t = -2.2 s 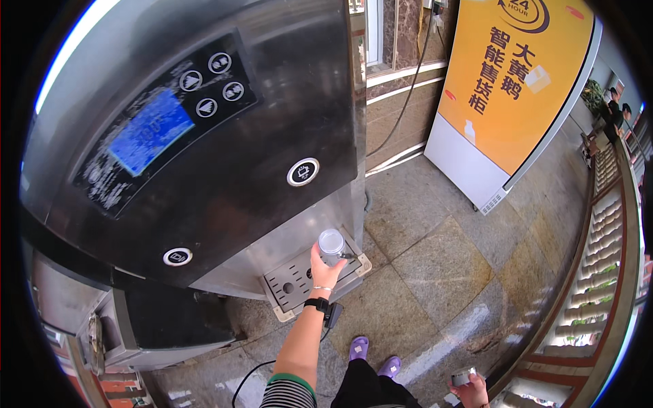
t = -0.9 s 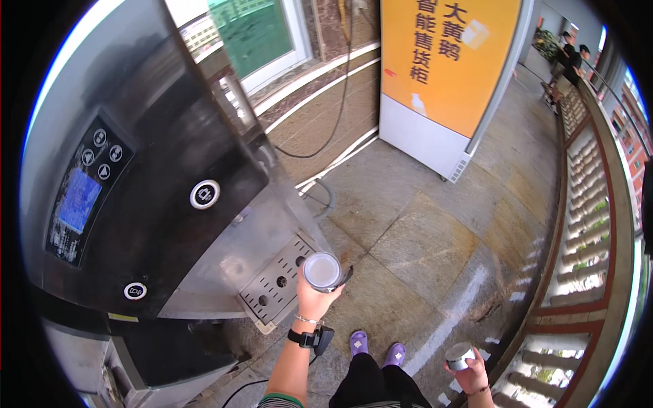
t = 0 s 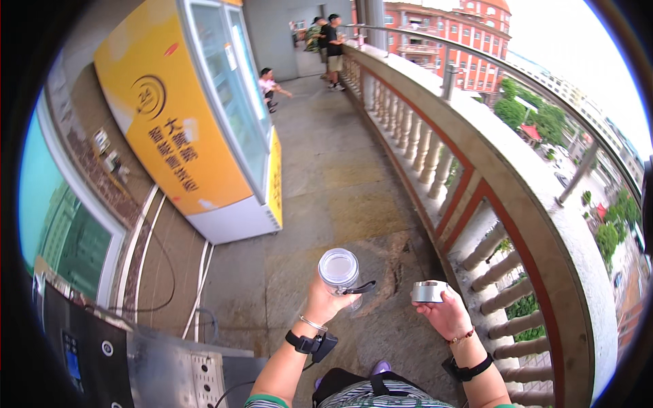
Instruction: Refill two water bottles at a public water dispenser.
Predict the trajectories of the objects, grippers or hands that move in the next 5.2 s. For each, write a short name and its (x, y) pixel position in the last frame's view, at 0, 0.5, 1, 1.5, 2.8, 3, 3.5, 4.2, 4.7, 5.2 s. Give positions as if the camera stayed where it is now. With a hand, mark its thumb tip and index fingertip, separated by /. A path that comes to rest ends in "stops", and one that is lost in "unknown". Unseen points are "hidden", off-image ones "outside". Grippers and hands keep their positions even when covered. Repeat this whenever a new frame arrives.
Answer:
clear plastic water bottle: (340, 273) (427, 235) (428, 208) (450, 192) (525, 124) (527, 129) (528, 132) (529, 135) stops
silver lid of the clear bottle: (428, 292) (483, 249) (477, 238) (490, 235) (534, 201) (545, 185) (551, 127) (537, 128) (534, 130) (537, 133)
left hand: (358, 297)/(342, 266) (428, 259)/(419, 219) (429, 231)/(428, 197) (450, 216)/(447, 185) (529, 137)/(531, 126) (531, 143)/(533, 132) (531, 149)/(535, 135) (531, 152)/(534, 139) stops
right hand: (445, 293)/(429, 282) (499, 249)/(485, 235) (487, 233)/(480, 226) (503, 229)/(495, 224) (541, 195)/(540, 195) (548, 178)/(550, 179) (549, 123)/(558, 123) (535, 128)/(540, 119) (527, 109)/(529, 118) (522, 113)/(529, 120)

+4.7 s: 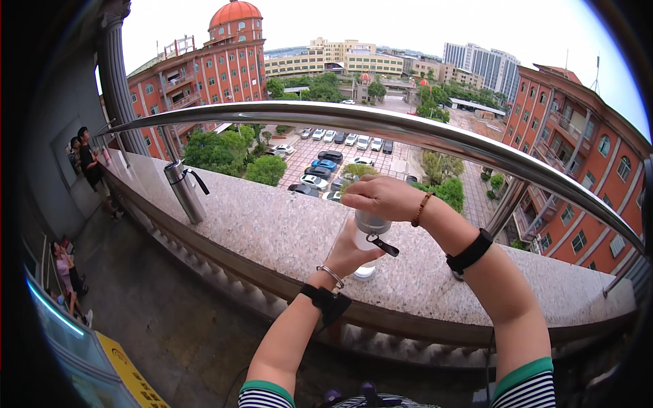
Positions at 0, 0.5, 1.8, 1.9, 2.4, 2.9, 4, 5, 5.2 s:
steel thermos with black strap: (187, 196) (187, 196) (187, 196) (187, 196) (191, 199) (209, 268) outside hidden hidden
steel thermos lid with black lining: (174, 169) (174, 169) (174, 169) (174, 169) (177, 173) (169, 230) outside hidden hidden
left hand: (384, 252)/(371, 217) (387, 252)/(372, 217) (201, 207)/(176, 207) (197, 198)/(168, 198) (202, 190)/(184, 186) (223, 254)/(198, 234) (246, 402)/(211, 396) unknown
right hand: (344, 199)/(349, 197) (337, 209)/(349, 194) (391, 297)/(386, 285) (353, 303)/(347, 296) (293, 283)/(287, 277) (192, 254)/(195, 207) outside unknown

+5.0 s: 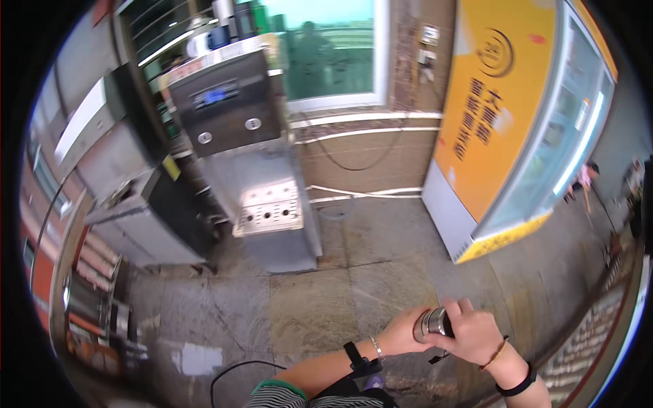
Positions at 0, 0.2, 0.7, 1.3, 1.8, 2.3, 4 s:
steel thermos with black strap: (416, 335) (381, 335) (218, 341) (152, 332) (122, 306) (106, 267) (107, 202)
steel thermos lid with black lining: (441, 321) (403, 324) (256, 307) (201, 289) (165, 249) (140, 243) (121, 200)
left hand: (431, 342)/(432, 309) (397, 345)/(385, 308) (237, 347)/(205, 322) (162, 331)/(147, 323) (130, 302)/(120, 300) (111, 267)/(105, 261) (110, 198)/(112, 193)
right hand: (441, 337)/(445, 304) (410, 340)/(390, 321) (274, 314)/(267, 284) (212, 291)/(217, 279) (175, 251)/(179, 249) (150, 248)/(155, 245) (132, 203)/(137, 198)

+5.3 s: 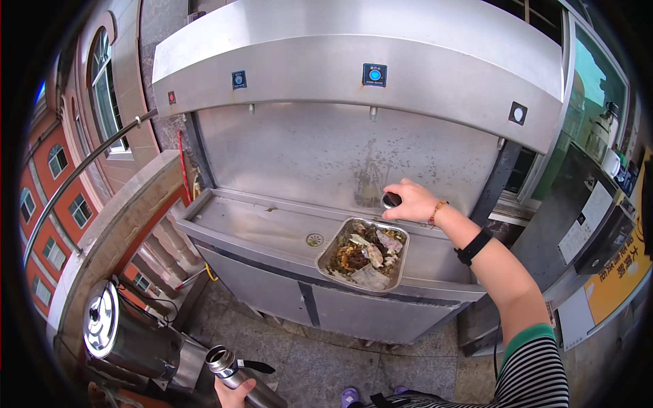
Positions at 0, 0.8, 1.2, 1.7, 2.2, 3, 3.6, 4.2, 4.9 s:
steel thermos with black strap: (243, 384) (230, 382) (227, 378) (242, 369) (242, 371) (237, 379) (232, 345) (240, 359) (263, 335)
steel thermos lid with black lining: (392, 200) (366, 183) (362, 185) (374, 179) (377, 113) (361, 167) (372, 172) (379, 103) (381, 207)
left hand: (251, 381)/(234, 364) (244, 387)/(230, 373) (244, 384)/(228, 370) (258, 378)/(242, 360) (257, 377)/(240, 361) (255, 385)/(240, 371) (258, 372)/(244, 353) (262, 375)/(247, 354) (283, 372)/(270, 348)
right hand: (385, 215)/(388, 193) (356, 186)/(374, 173) (354, 183)/(366, 175) (363, 181)/(376, 171) (378, 128)/(386, 99) (352, 170)/(371, 154) (374, 185)/(375, 152) (375, 127)/(388, 91) (381, 223)/(391, 197)

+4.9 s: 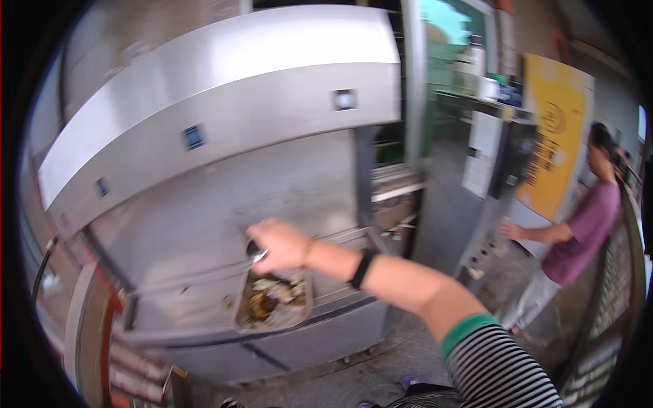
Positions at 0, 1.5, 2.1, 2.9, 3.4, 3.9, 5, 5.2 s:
steel thermos with black strap: (232, 404) (423, 351) (515, 329) (498, 324) (453, 365) outside (457, 389) (488, 375)
steel thermos lid with black lining: (256, 251) (494, 343) (502, 369) hidden hidden hidden hidden hidden
left hand: outside (441, 357)/(409, 330) (520, 343)/(515, 307) (511, 333)/(486, 306) (466, 372)/(432, 355) outside (469, 399)/(459, 379) (497, 382)/(487, 363)
right hand: (263, 265)/(261, 237) (493, 339)/(493, 336) (498, 364)/(500, 362) (483, 349)/(483, 352) (475, 343)/(477, 348) (500, 386)/(505, 388) outside outside

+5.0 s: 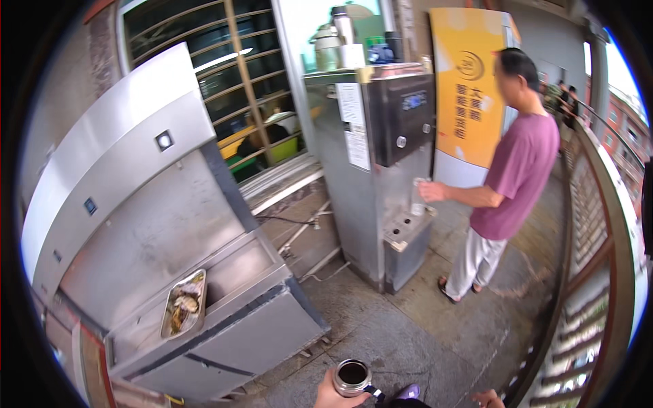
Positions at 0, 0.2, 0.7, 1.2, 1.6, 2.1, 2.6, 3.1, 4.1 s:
steel thermos with black strap: (352, 382) (387, 367) (446, 342) (462, 309) (457, 303) (446, 310) (455, 308) (459, 311) (451, 306)
left hand: (369, 394)/(353, 371) (402, 375)/(385, 353) (457, 355)/(441, 326) (471, 323)/(461, 296) (469, 316)/(456, 289) (457, 319)/(438, 296) (466, 321)/(451, 292) stops
right hand: (474, 398)/(476, 401) (491, 388)/(487, 390) (504, 392)/(503, 396) (503, 405)/outside (504, 378)/(505, 385) (505, 377)/(503, 381) (506, 386)/(502, 387) (504, 389)/(504, 395) (511, 371)/(509, 376)

